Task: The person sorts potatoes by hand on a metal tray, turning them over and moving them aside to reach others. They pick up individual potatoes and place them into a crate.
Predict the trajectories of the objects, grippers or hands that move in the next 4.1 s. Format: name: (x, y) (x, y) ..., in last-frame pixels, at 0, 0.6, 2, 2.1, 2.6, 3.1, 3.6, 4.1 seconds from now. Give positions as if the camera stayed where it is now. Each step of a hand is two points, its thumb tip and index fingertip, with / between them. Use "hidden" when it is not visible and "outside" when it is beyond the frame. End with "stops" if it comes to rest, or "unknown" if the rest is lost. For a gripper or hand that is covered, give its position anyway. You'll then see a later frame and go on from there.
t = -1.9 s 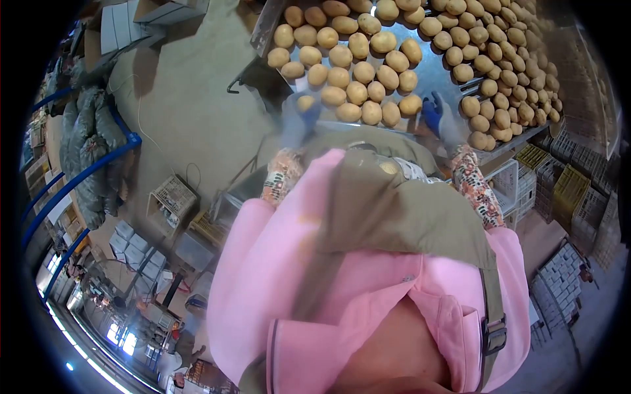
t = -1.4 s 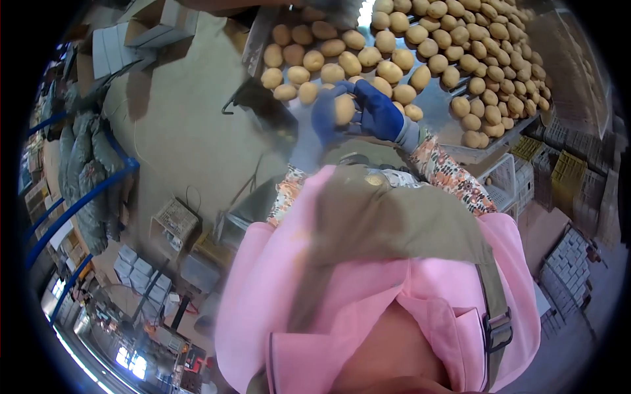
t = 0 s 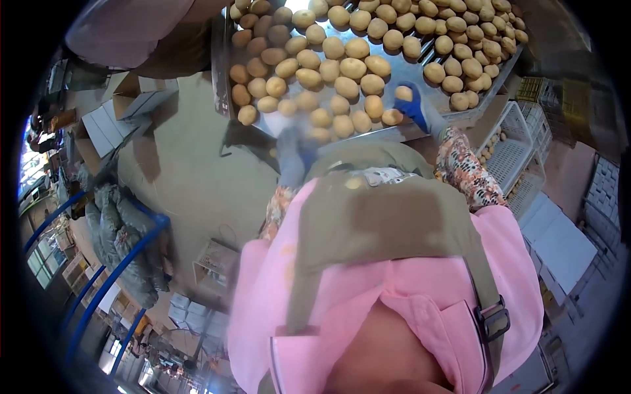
yellow potato: hidden hidden hidden hidden (377, 70) (401, 83) (417, 103) (414, 94)
left hand: (313, 142)/(296, 124) (324, 82)/(310, 62) (331, 111)/(317, 93) (332, 118)/(318, 100) (301, 139)/(282, 124) (310, 146)/(295, 132) (354, 104)/(347, 80) (303, 139)/(277, 125)
right hand: (391, 104)/(394, 89) (369, 81)/(370, 67) (372, 126)/(364, 112) (375, 125)/(367, 110) (384, 71)/(381, 55) (404, 79)/(390, 85) (409, 119)/(412, 92) (421, 100)/(426, 89)

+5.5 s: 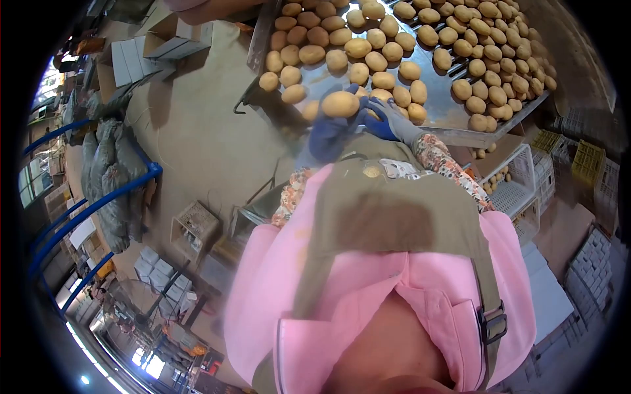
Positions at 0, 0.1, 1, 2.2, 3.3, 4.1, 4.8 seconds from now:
yellow potato: (340, 104) (339, 105) (336, 84) hidden hidden hidden hidden
yellow potato: hidden hidden hidden (345, 95) (331, 87) hidden hidden
left hand: (338, 114)/(340, 87) (329, 114)/(344, 89) (351, 118)/(339, 101) (358, 113)/(334, 76) (325, 89)/(316, 80) (300, 116)/(280, 100) (302, 108)/(278, 101)
right hand: (367, 121)/(363, 104) (371, 120)/(368, 105) (394, 123)/(403, 106) (384, 122)/(387, 101) (447, 90)/(455, 81) (412, 107)/(419, 84) (414, 111)/(412, 95)

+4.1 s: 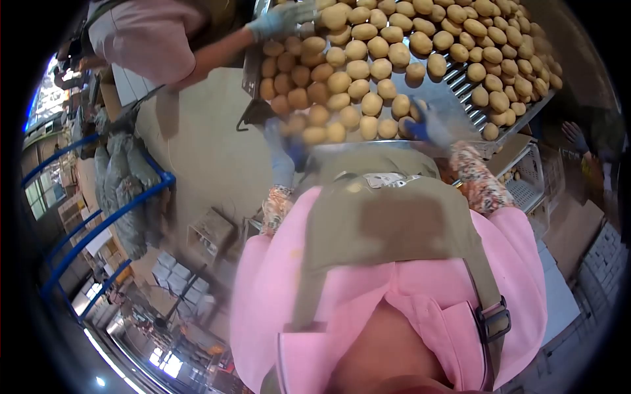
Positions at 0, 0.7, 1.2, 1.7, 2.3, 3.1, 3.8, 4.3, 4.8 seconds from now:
left hand: (299, 134)/(279, 120) (300, 127)/(277, 120) (309, 109)/(285, 96) (314, 123)/(294, 108) (293, 107)/(278, 95) (299, 106)/(281, 89) (339, 87)/(328, 66) (306, 115)/(295, 100) (359, 43)/(342, 28)
right hand: (408, 120)/(416, 95) (411, 123)/(409, 106) (374, 131)/(372, 118) (365, 144)/(361, 135) (360, 140)/(354, 125) (317, 140)/(305, 133) (378, 132)/(378, 115) (419, 137)/(424, 124) (409, 136)/(418, 122)

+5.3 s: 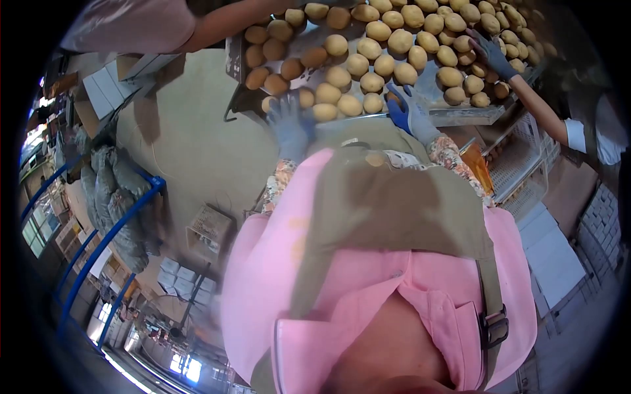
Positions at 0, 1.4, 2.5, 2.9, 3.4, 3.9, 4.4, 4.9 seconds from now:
left hand: (312, 111)/(294, 92) (332, 92)/(313, 66) (320, 111)/(299, 92) (317, 89)/(300, 72) (291, 86)/(269, 72) (314, 74)/(300, 56) (320, 111)/(300, 93) (290, 115)/(286, 116)
right hand: (394, 102)/(395, 85) (335, 183)/(325, 171) (448, 115)/(422, 82) (338, 117)/(327, 106) (395, 102)/(390, 82) (420, 92)/(418, 73) (369, 108)/(355, 91) (394, 106)/(385, 89)

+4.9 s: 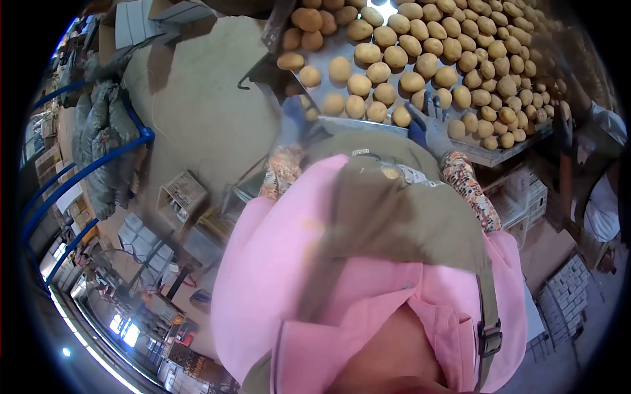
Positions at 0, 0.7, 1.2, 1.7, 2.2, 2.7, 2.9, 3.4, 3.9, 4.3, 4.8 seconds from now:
left hand: (307, 101)/(303, 101) (292, 119)/(285, 115) (287, 100)/(282, 97) (397, 120)/(416, 106) (383, 187)/(414, 161) (357, 149)/(379, 124) (380, 66)/(380, 42) (323, 70)/(306, 47) (352, 56)/(336, 34) (346, 61)/(333, 40) (355, 54)/(338, 33)
right hand: (411, 123)/(407, 106) (396, 111)/(394, 98) (369, 99)/(364, 78) (398, 120)/(407, 97) (400, 120)/(407, 96) (381, 108)/(380, 92) (341, 106)/(336, 92) (364, 104)/(362, 93) (485, 11)/(486, 5) (484, 2)/(494, 4) (475, 5)/(485, 7)

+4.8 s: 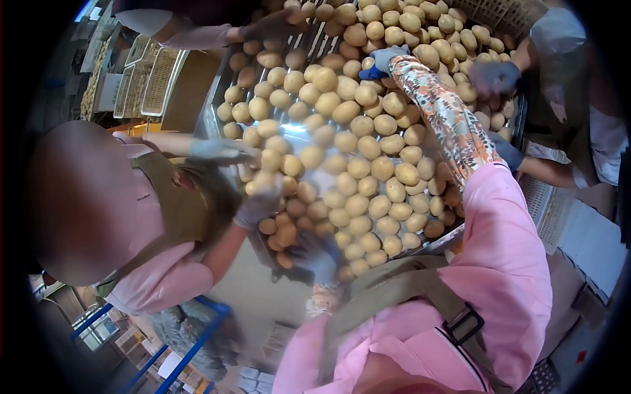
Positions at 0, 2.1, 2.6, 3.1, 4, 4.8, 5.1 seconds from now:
left hand: (324, 235)/(301, 232) (358, 262)/(350, 245) (315, 273)/(294, 266) (309, 235)/(287, 223) (321, 277)/(309, 269) (323, 294)/(320, 286) (320, 294)/(311, 292)
right hand: (366, 74)/(374, 58) (414, 249)/(410, 238) (394, 259)/(386, 247) (393, 237)/(381, 227) (376, 275)/(367, 268) (343, 282)/(334, 276) (374, 266)/(369, 255)

